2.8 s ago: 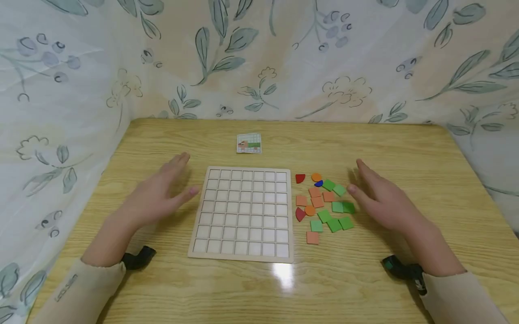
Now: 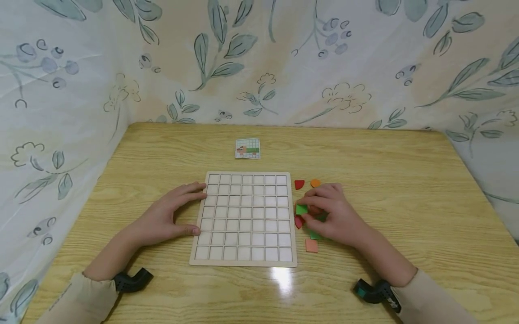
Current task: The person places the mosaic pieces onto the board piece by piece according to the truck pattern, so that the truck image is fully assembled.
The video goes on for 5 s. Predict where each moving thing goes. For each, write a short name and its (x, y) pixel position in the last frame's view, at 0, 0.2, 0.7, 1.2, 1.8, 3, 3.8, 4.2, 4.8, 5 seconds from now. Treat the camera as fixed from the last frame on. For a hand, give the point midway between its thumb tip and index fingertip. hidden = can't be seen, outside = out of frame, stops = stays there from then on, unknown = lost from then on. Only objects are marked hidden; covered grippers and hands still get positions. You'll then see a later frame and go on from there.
green square tile: (302, 210) (297, 210) (284, 214) stops
light green square tile: (315, 236) (315, 236) (315, 236) (315, 236) (315, 236) (315, 236) (316, 232) (313, 230) (300, 229) (296, 228)
right hand: (303, 213) (298, 212) (285, 215) (285, 215) (288, 218) (318, 237) (319, 236) (315, 233) (302, 230) (298, 229)

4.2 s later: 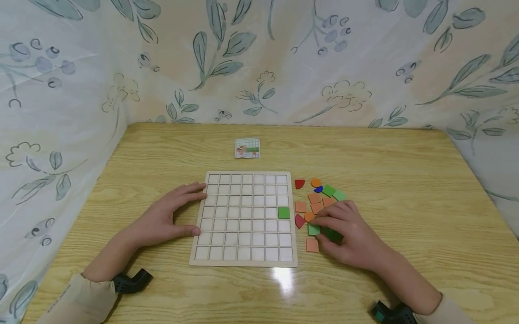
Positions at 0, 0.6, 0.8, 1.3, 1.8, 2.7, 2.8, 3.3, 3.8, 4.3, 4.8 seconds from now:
light green square tile: (314, 229) (301, 228) (297, 227) (286, 225) stops
right hand: (316, 232) (303, 229) (299, 229) (288, 228) (286, 228) (289, 227) (293, 226) (312, 222) (329, 223) (342, 233) (342, 234)

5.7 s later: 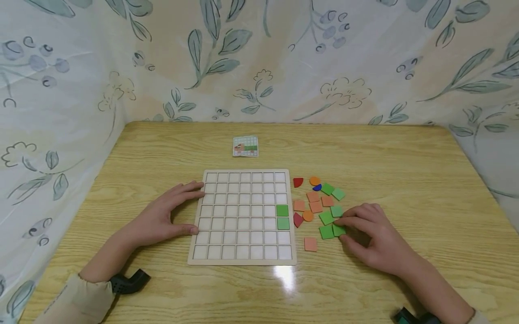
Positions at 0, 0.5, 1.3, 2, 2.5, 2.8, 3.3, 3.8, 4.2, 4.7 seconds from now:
green square tile: (339, 229) (335, 225) (316, 216) (296, 211) (278, 210) (271, 210) stops
right hand: (339, 233) (337, 229) (317, 218) (297, 213) (280, 213) (272, 213) (271, 213) (271, 213) (273, 213) (286, 215)

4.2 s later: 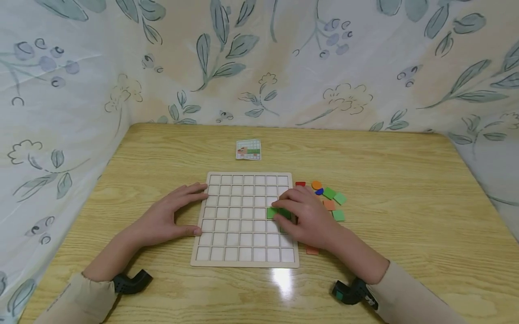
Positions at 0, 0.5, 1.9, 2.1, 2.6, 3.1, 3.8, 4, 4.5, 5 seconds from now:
green square tile: (327, 234) (327, 234) (327, 234) (328, 236) (329, 241) (330, 242) (329, 240) (328, 239) (324, 234) (312, 230)
right hand: (275, 215) (289, 217) (326, 235) (329, 240) (331, 245) (330, 246) (328, 243) (327, 242) (323, 236) (311, 232)

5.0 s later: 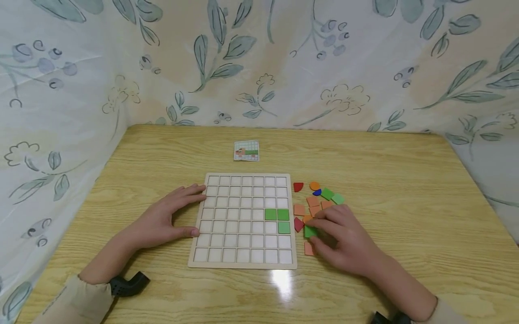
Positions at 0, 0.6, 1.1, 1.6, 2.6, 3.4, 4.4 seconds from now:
green square tile: (311, 231) (294, 228) (280, 227) (272, 226) stops
right hand: (309, 233) (294, 230) (279, 228) (271, 228) (270, 230) (281, 229) (314, 222)

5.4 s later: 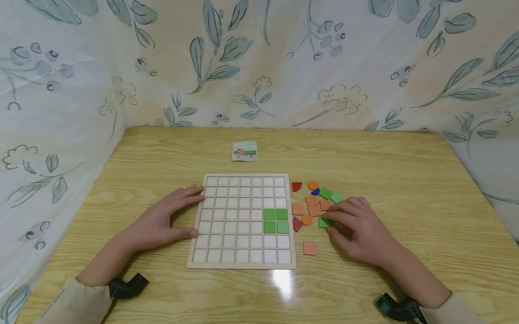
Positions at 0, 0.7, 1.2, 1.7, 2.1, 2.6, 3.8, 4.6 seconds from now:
green square tile: (324, 221) (324, 222) (320, 219) (310, 219) (299, 220) (284, 221) (256, 214) (256, 214)
right hand: (328, 225) (327, 225) (322, 223) (312, 222) (300, 222) (285, 223) (257, 216) (258, 215)

